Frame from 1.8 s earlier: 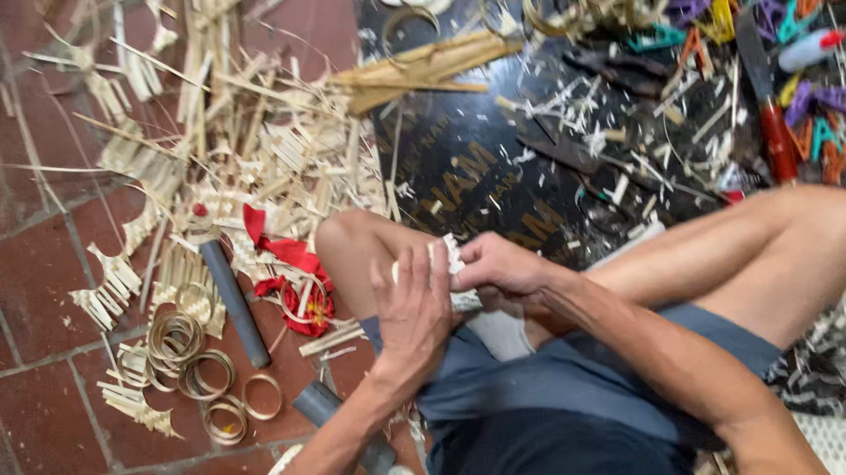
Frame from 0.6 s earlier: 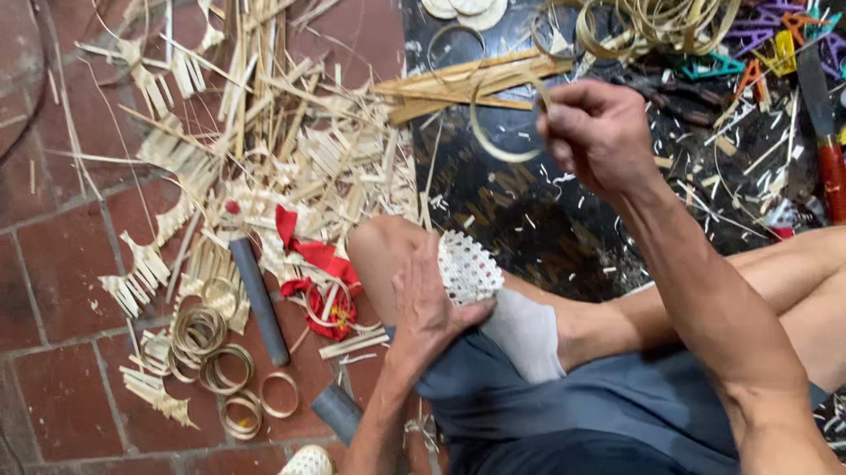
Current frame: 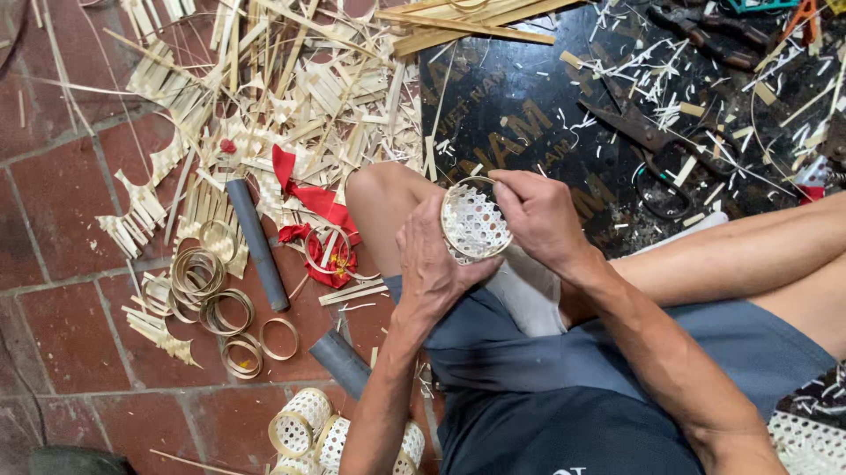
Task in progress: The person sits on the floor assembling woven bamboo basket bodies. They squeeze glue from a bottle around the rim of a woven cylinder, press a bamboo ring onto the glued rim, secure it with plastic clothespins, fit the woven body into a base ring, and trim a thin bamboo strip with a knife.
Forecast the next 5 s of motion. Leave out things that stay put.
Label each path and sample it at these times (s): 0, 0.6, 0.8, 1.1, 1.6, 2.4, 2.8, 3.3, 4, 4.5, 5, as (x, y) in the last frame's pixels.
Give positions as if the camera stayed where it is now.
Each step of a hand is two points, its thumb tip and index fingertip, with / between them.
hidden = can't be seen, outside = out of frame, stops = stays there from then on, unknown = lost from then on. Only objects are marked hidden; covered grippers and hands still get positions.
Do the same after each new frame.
woven bamboo cylinder: (475, 224) (488, 233) (575, 139) (539, 108) (527, 110) (533, 122) (535, 133) (541, 133) (543, 140) (535, 148) (539, 129)
bamboo ring: (477, 218) (489, 225) (578, 139) (538, 108) (527, 109) (533, 122) (535, 133) (541, 135) (544, 138) (536, 146) (559, 129)
left hand: (498, 254)/(439, 189) (529, 247)/(445, 203) (564, 199)/(534, 121) (511, 103)/(514, 84) (511, 86)/(522, 80) (506, 83)/(531, 83) (504, 108)/(527, 106) (512, 116)/(515, 101) (513, 117)/(524, 110) (516, 114)/(528, 109) (493, 137)/(508, 139)
right hand: (499, 186)/(494, 174) (519, 201)/(516, 175) (597, 105)/(598, 85) (563, 83)/(562, 66) (546, 74)/(548, 63) (552, 81)/(550, 75) (562, 88)/(565, 76) (553, 96)/(558, 90) (555, 103)/(555, 103) (551, 106)/(549, 113) (585, 109)/(585, 102)

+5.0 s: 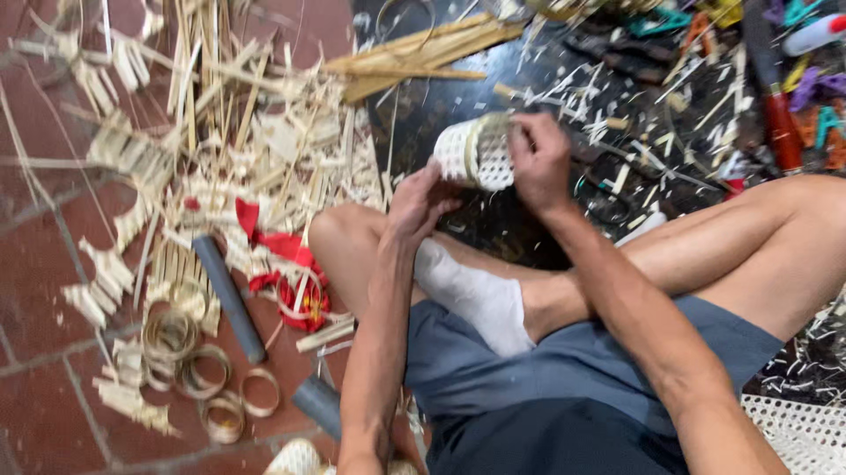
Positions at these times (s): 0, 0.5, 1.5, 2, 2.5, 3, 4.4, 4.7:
woven bamboo cylinder: (473, 153) (458, 126) (491, 142) (491, 142) (491, 142) (491, 142) (486, 154) (488, 154)
bamboo ring: hidden outside (509, 161) (502, 158) (518, 153) (493, 158) stops
left hand: (435, 164)/(450, 165) (481, 155)/(475, 146) (475, 145)/(479, 125) (472, 163)/(472, 147) (483, 175)/(477, 158) (477, 177)/(454, 144) (454, 128)/(464, 113) (461, 138)/(462, 117)
right hand: (508, 130)/(508, 124) (562, 12)/(563, 9) (527, 113)/(523, 122) (523, 137)/(516, 120) (561, 111)/(527, 140) (522, 137)/(515, 114) (505, 113)/(500, 122) (496, 122)/(490, 104)

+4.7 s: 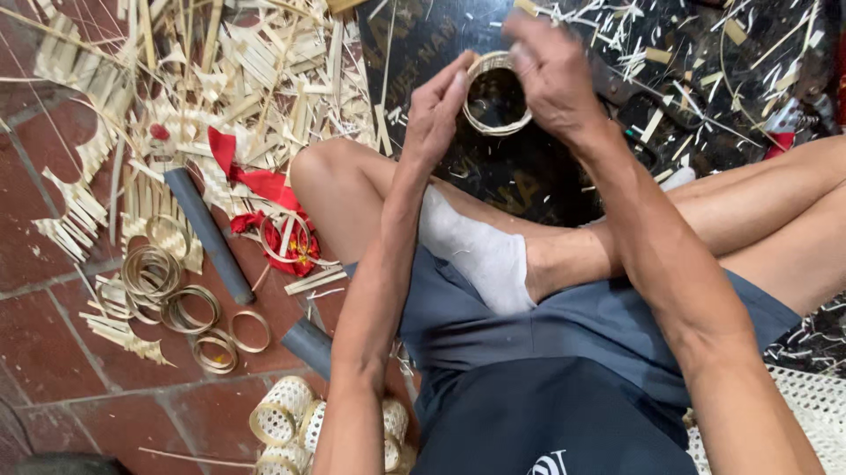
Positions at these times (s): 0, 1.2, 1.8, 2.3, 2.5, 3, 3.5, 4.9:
woven bamboo cylinder: (497, 95) (512, 97) (515, 106) (514, 110) (521, 110) (523, 93) (529, 113) (545, 233)
bamboo ring: (497, 95) (510, 98) (513, 104) (512, 108) (516, 111) (518, 99) (521, 115) (536, 247)
left hand: (466, 72)/(469, 44) (474, 126)/(476, 75) (499, 147)/(484, 69) (501, 150)/(487, 62) (478, 156)/(496, 117) (482, 145)/(497, 132) (506, 162)/(503, 151) (507, 224)/(514, 215)
right hand: (510, 53)/(506, 28) (530, 141)/(534, 57) (521, 152)/(534, 62) (528, 152)/(539, 72) (555, 133)/(548, 101) (558, 127)/(559, 119) (563, 137)/(556, 122) (556, 235)/(545, 225)

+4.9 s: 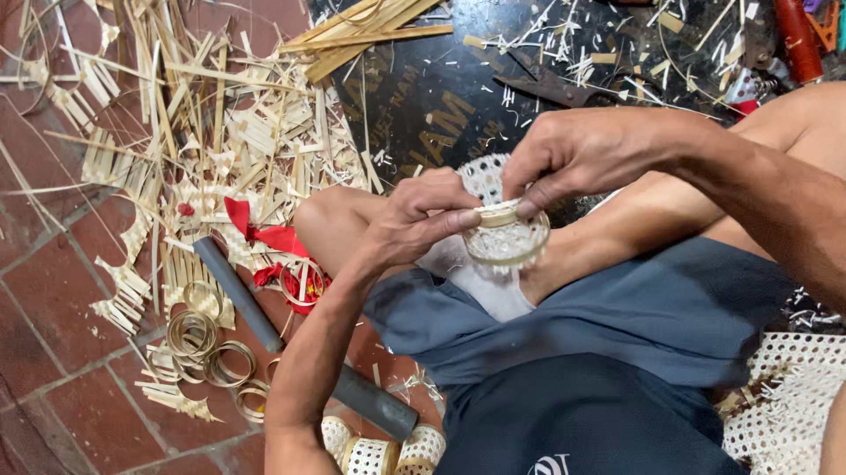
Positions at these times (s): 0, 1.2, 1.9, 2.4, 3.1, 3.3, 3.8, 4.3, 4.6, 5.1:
woven bamboo cylinder: (500, 215) (475, 129) (475, 138) (482, 156) (498, 164) (506, 179) (500, 167) (492, 147) (495, 145) (500, 146)
bamboo ring: hidden (475, 131) (475, 139) (482, 157) (498, 154) (509, 162) (500, 167) (491, 146) (494, 144) (500, 143)
bamboo ring: (506, 234) hidden hidden hidden (503, 194) (504, 216) hidden hidden hidden hidden
left hand: (476, 218)/(483, 209) (436, 117)/(444, 118) (456, 125)/(443, 97) (456, 125)/(455, 113) (463, 129)/(469, 106) (471, 137)/(475, 125) (465, 139)/(464, 124) (465, 157)/(461, 136) (469, 156)/(465, 137) (478, 126)/(468, 108)
right hand: (519, 218)/(511, 213) (501, 119)/(500, 113) (487, 110)/(485, 100) (475, 121)/(477, 124) (516, 102)/(514, 106) (529, 114)/(522, 112) (526, 125)/(521, 111) (525, 140)/(526, 131) (522, 141)/(525, 126) (508, 126)/(513, 102)

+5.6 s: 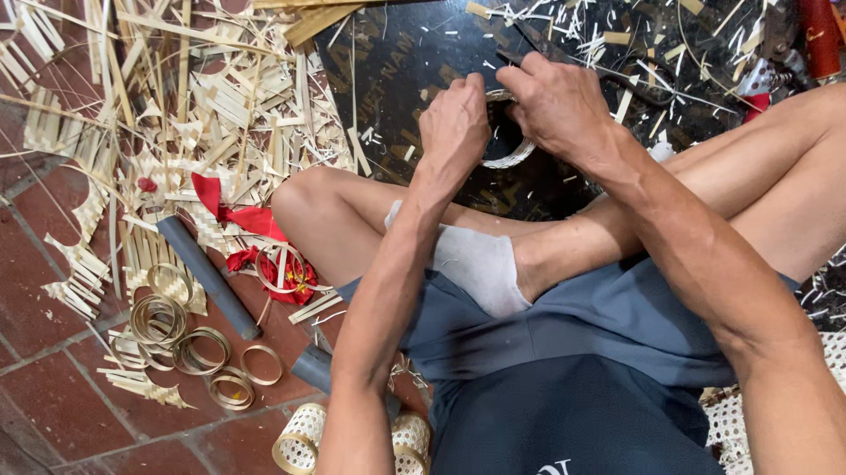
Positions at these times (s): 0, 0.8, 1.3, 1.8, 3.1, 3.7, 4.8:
woven bamboo cylinder: (502, 129) (498, 134) (496, 137) (500, 149) (513, 145) (511, 163) (521, 156)
bamboo ring: (502, 127) (498, 131) (497, 133) (498, 147) (514, 141) (510, 158) (518, 153)
left hand: (472, 104)/(471, 97) (480, 98)/(481, 107) (487, 111)/(480, 82) (467, 147)/(465, 134) (493, 113)/(492, 117) (484, 166)/(476, 151) (493, 170)/(486, 133)
right hand: (519, 104)/(513, 88) (506, 100)/(507, 95) (512, 110)/(521, 103) (522, 129)/(525, 127) (533, 124)/(533, 117) (547, 152)/(548, 145) (558, 156)/(562, 143)

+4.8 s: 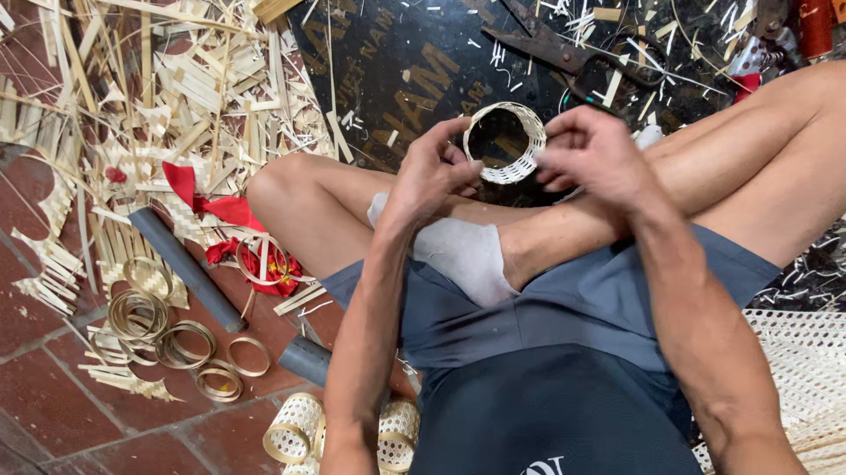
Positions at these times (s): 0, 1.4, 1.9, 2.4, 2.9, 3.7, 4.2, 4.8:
woven bamboo cylinder: (505, 142) (504, 209) (489, 134) (483, 96) stops
bamboo ring: (502, 139) (504, 188) (485, 125) (481, 97) stops
thin bamboo strip: hidden hidden hidden hidden hidden outside (211, 76) (318, 34)
left hand: (476, 157)/(469, 118) (477, 219)/(450, 182) (455, 156)/(450, 124) (446, 119)/(439, 100) (444, 91)/(436, 72) (365, 85)/(361, 74) (154, 90)/(144, 48) (343, 50)/(313, 14)
right hand: (542, 142)/(546, 129) (584, 164)/(568, 178) (529, 136)/(532, 127) (525, 105)/(527, 108) (527, 103)/(528, 119) outside (402, 82)/(396, 76) outside

